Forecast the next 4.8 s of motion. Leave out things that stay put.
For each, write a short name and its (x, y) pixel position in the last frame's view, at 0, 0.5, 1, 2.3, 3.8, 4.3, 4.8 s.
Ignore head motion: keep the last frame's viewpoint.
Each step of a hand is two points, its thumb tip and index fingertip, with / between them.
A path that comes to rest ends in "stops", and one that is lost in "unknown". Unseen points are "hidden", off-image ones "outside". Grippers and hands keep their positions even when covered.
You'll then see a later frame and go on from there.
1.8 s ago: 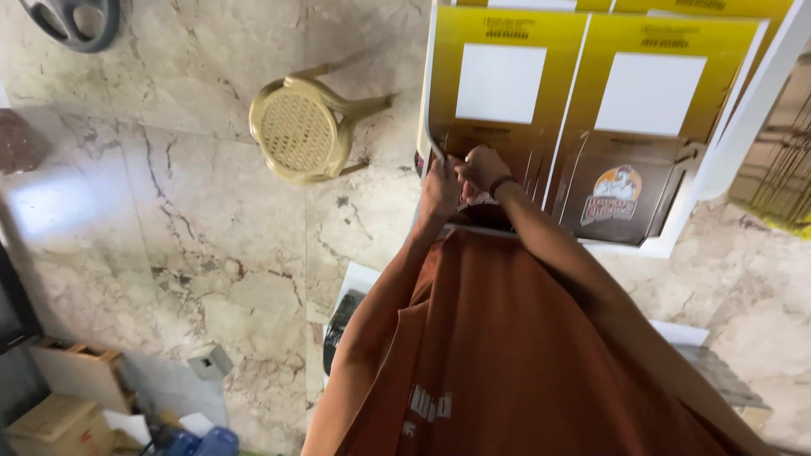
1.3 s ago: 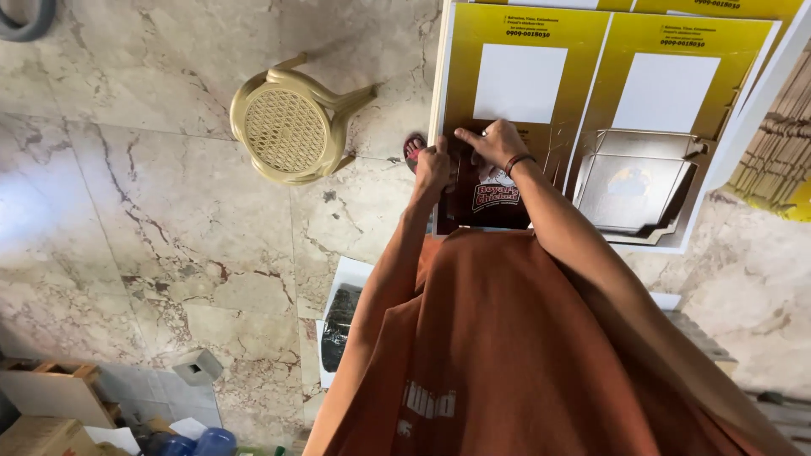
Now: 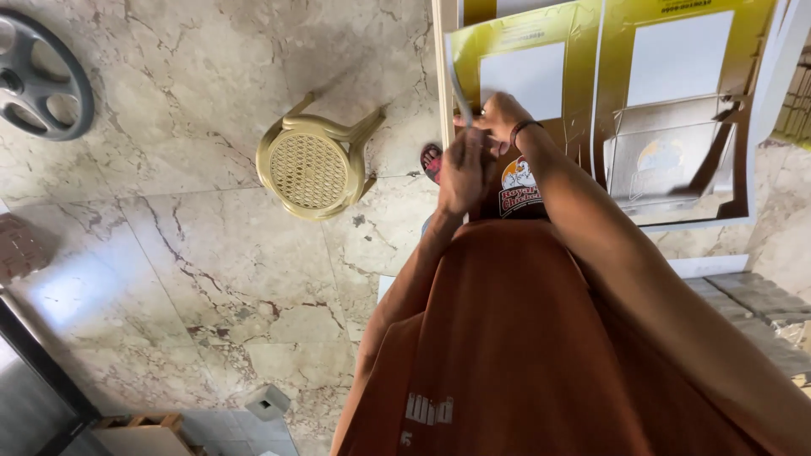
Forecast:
yellow-brown printed die-cut sheets: (598, 111) (590, 125) (582, 123) (604, 116) (601, 124) (635, 115) (601, 133)
left hand: (473, 130)/(488, 149) (469, 198)/(467, 190) (467, 212)/(468, 202) (533, 128)/(554, 62) (600, 133)/(611, 152) (665, 129)/(669, 157) (556, 97)/(551, 76)
right hand: (455, 127)/(482, 139) (528, 135)/(542, 143) (583, 171)/(592, 190) (616, 143)/(606, 175) (610, 130)/(624, 161) (608, 119)/(621, 116) (660, 218)/(647, 240)

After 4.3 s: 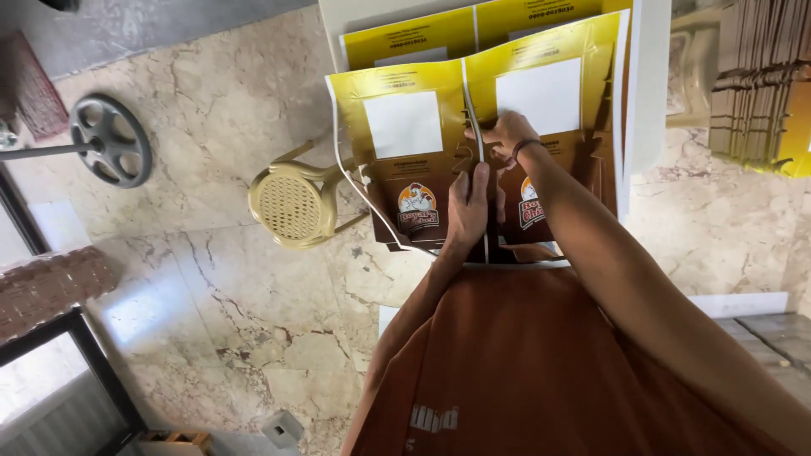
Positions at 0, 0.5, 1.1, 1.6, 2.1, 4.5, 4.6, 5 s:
yellow-brown printed die-cut sheets: (479, 152) (474, 167) (468, 179) (446, 207) (469, 231) hidden hidden (480, 128)
left hand: (481, 163)/(499, 186) (430, 139)/(422, 122) (364, 154)/(358, 133) (366, 265)/(362, 250) (505, 348)/(504, 350) unknown
right hand: (470, 155)/(491, 152) (543, 244)/(540, 265) (448, 282)/(463, 263) (589, 282)/(547, 262) (533, 314)/(533, 306) unknown

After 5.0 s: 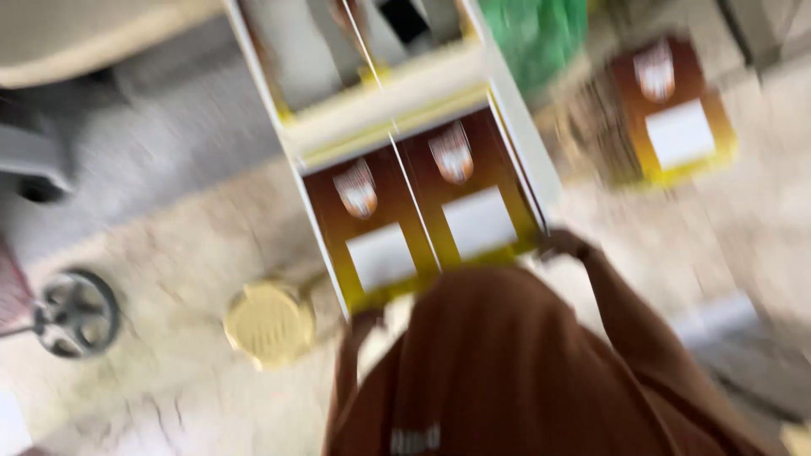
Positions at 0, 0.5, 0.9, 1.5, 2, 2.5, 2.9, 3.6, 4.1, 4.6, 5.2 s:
yellow-brown printed die-cut sheets: (416, 205) (410, 210) (410, 212) (410, 209) (410, 217) (409, 215) (410, 211) (408, 211) (407, 223) (404, 213) (404, 213)
left hand: (399, 285)/(390, 296) (528, 243)/(502, 197) (528, 245)/(503, 193) (520, 251)/(510, 202) (492, 246)/(509, 203) (515, 259)/(506, 204) (490, 245)/(505, 204) (456, 254)/(491, 227) (434, 254)/(472, 244) (440, 248)/(480, 254) (433, 249)/(481, 255)
right hand: (544, 249)/(537, 246) (529, 249)/(531, 259) (529, 249)/(542, 264) (530, 254)/(530, 255) (530, 251)/(528, 263) (523, 251)/(531, 272) (523, 258)/(546, 274) (502, 266)/(496, 280) (471, 266)/(467, 276) (465, 272)/(464, 286) (441, 280)/(440, 291)

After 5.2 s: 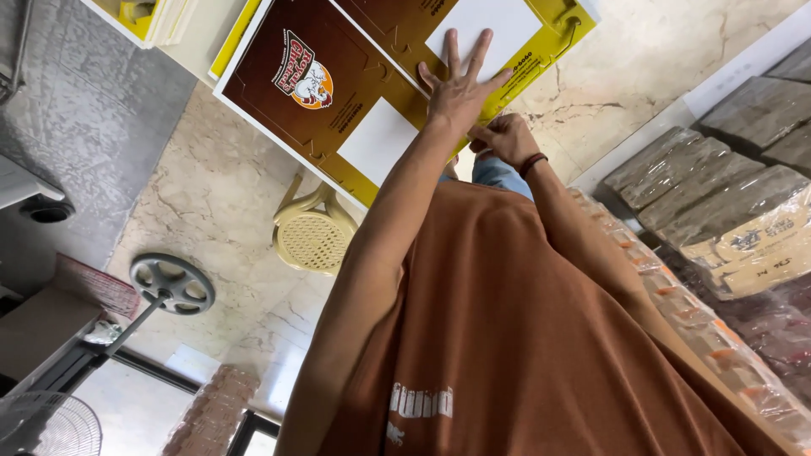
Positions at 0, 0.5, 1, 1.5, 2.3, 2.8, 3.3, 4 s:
yellow-brown printed die-cut sheets: (387, 61) (394, 66) (398, 65) (391, 72) (397, 66) (406, 56) (395, 52) (393, 60)
bunch of yellow-brown box blanks: hidden hidden hidden hidden (464, 10) outside outside outside
left hand: (445, 95)/(512, 69) (452, 97)/(510, 75) (469, 102)/(517, 75) (469, 94)/(515, 38) (569, 82)/(570, 48) (578, 81)/(572, 63) (564, 71)/(543, 25) (554, 91)/(546, 54)
right hand: (470, 130)/(474, 144) (475, 133)/(472, 146) (484, 127)/(476, 138) (469, 146)/(469, 162) outside/(605, 15) (565, 10)/(559, 37) outside outside

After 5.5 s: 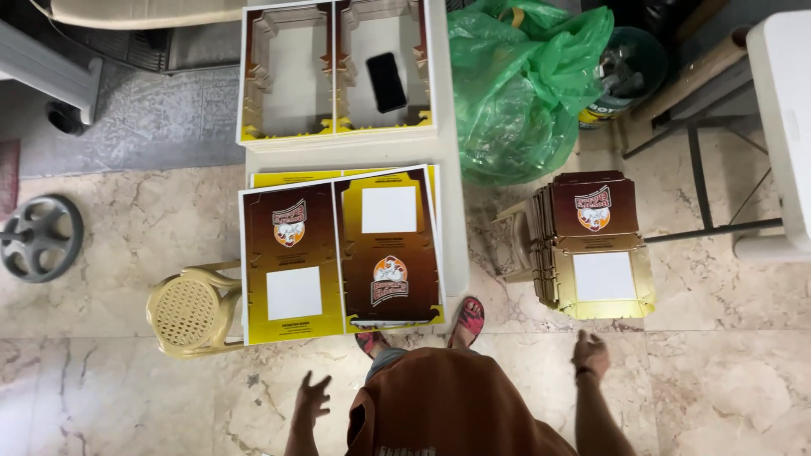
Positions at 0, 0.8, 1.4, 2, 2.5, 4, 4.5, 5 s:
yellow-brown printed die-cut sheets: (340, 257) (352, 255) (353, 256) (355, 264) (354, 265) (341, 270) (343, 258) (339, 270)
left hand: (330, 376)/(309, 369) (248, 337)/(235, 324) (253, 337)/(247, 332) (255, 339)/(246, 336) (250, 333)/(245, 334) (230, 346)/(229, 327) (241, 346)/(238, 328) (282, 328)/(265, 295)
right hand: (582, 327)/(590, 334) (438, 318)/(446, 320) (458, 268)/(466, 285) (381, 89)/(383, 71) (380, 83)/(379, 66) (323, 335)/(327, 339) (316, 338)/(321, 338) (319, 334)/(322, 334)

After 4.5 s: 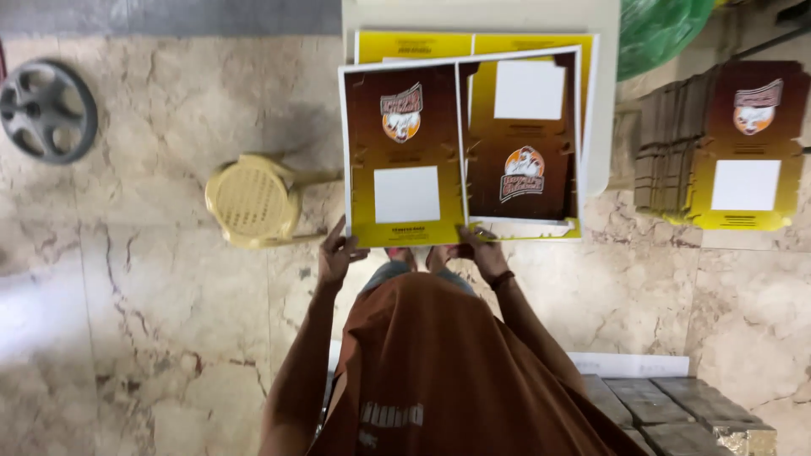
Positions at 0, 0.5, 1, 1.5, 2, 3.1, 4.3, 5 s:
yellow-brown printed die-cut sheets: (461, 149) (453, 162) (453, 168) (450, 170) (443, 170) (434, 172) stops
left hand: (355, 239)/(345, 220) (404, 222)/(384, 185) (441, 224)/(431, 170) (434, 226)/(435, 178) (424, 226)/(436, 178) (409, 220)/(432, 182) (383, 217)/(421, 221) (364, 215)/(404, 231)
right hand: (452, 233)/(450, 234) (443, 231)/(441, 231) (443, 236)/(445, 247) (441, 239)/(446, 246) (435, 230)/(439, 238) (426, 237)/(423, 245) (405, 229)/(397, 241) (361, 236)/(353, 251)

